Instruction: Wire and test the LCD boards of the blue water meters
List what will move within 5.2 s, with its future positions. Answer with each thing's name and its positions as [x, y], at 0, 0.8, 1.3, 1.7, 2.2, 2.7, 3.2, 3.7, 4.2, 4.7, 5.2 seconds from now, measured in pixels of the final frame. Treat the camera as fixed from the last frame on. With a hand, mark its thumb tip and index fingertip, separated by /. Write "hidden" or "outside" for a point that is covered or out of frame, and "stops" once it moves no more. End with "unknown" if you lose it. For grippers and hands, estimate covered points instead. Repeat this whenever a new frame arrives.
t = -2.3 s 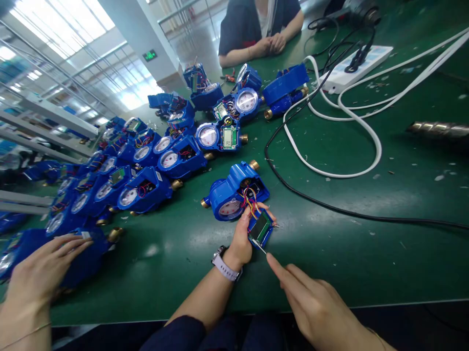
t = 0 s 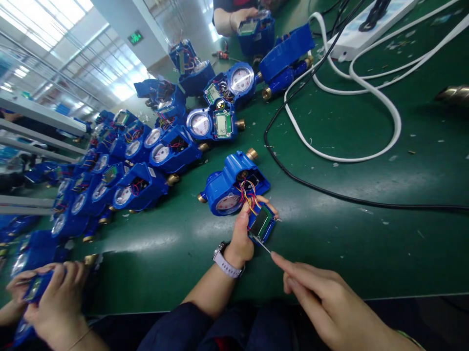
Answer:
thin metal probe tool: [265, 248] [262, 247] [262, 247] [261, 246] [261, 249] [259, 246] [253, 249] [257, 251] [257, 249] [257, 247] [262, 247]
left hand: [244, 208]/[268, 204] [244, 206]/[264, 204] [244, 206]/[266, 202] [243, 206]/[265, 202] [239, 207]/[260, 202] [239, 206]/[264, 204] [237, 207]/[263, 206] [240, 209]/[265, 208] [238, 207]/[263, 201] [237, 207]/[257, 198] [242, 210]/[263, 203]
right hand: [297, 278]/[269, 256] [284, 274]/[263, 252] [289, 274]/[264, 252] [281, 270]/[260, 249] [274, 270]/[255, 252] [289, 274]/[262, 254] [279, 271]/[256, 252] [267, 262]/[246, 235] [264, 254]/[243, 231] [260, 251]/[246, 233] [276, 257]/[252, 240]

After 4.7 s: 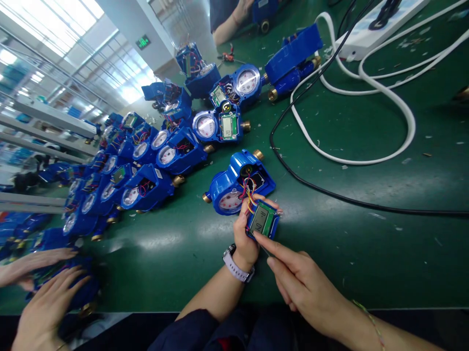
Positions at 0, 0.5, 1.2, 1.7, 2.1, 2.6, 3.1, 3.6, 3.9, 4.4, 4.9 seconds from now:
right hand: [267, 255]/[252, 236] [283, 261]/[259, 243] [292, 263]/[260, 238] [281, 261]/[256, 235] [272, 257]/[254, 236] [282, 257]/[257, 234] [278, 255]/[252, 235] [273, 255]/[252, 234] [268, 253]/[252, 234] [280, 254]/[256, 236] [280, 254]/[255, 235]

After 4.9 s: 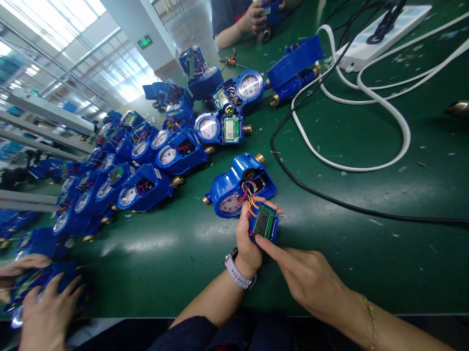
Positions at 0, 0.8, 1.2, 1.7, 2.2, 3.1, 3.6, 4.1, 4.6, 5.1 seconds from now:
green LCD board in blue tray: [265, 223] [264, 225] [265, 224] [265, 234] [269, 232] [257, 241] [258, 238] [257, 239] [259, 241] [256, 243]
thin metal probe tool: hidden hidden [267, 246] [269, 245] [266, 238] [245, 209] [246, 208] [247, 211] [246, 221] [247, 217]
left hand: [243, 211]/[264, 203] [244, 214]/[266, 204] [243, 214]/[268, 202] [245, 214]/[279, 209] [246, 212]/[282, 211] [231, 211]/[278, 226] [239, 211]/[277, 224] [243, 211]/[272, 224] [243, 210]/[279, 226] [238, 210]/[274, 228]
right hand: [280, 258]/[255, 239] [277, 261]/[254, 239] [271, 252]/[257, 232] [279, 252]/[257, 229] [289, 246]/[256, 227] [241, 236]/[255, 240] [250, 224]/[258, 233] [248, 223]/[256, 232] [252, 223]/[260, 226] [249, 226]/[256, 225]

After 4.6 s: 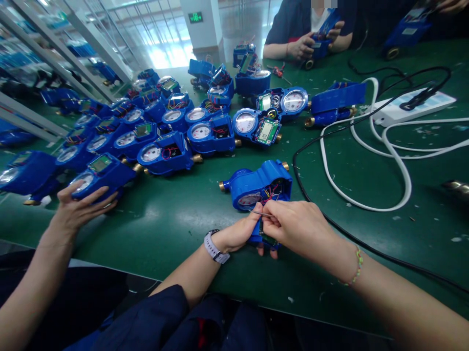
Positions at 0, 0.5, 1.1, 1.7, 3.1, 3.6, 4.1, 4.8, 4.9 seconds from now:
green LCD board in blue tray: [265, 234] [265, 235] [266, 236] [269, 236] [272, 228] stops
thin metal probe tool: [261, 214] [263, 210] [258, 228] [264, 217] hidden [277, 243] [269, 242] stops
left hand: [258, 204]/[287, 228] [260, 201]/[282, 228] [260, 205]/[280, 244] [263, 205]/[284, 237] [263, 200]/[292, 217] [271, 207]/[288, 217] [269, 208]/[290, 212] [268, 210]/[288, 217] [268, 210]/[287, 217]
right hand: [266, 217]/[272, 221] [263, 219]/[269, 220] [264, 224]/[267, 228] [270, 220]/[281, 231] unknown

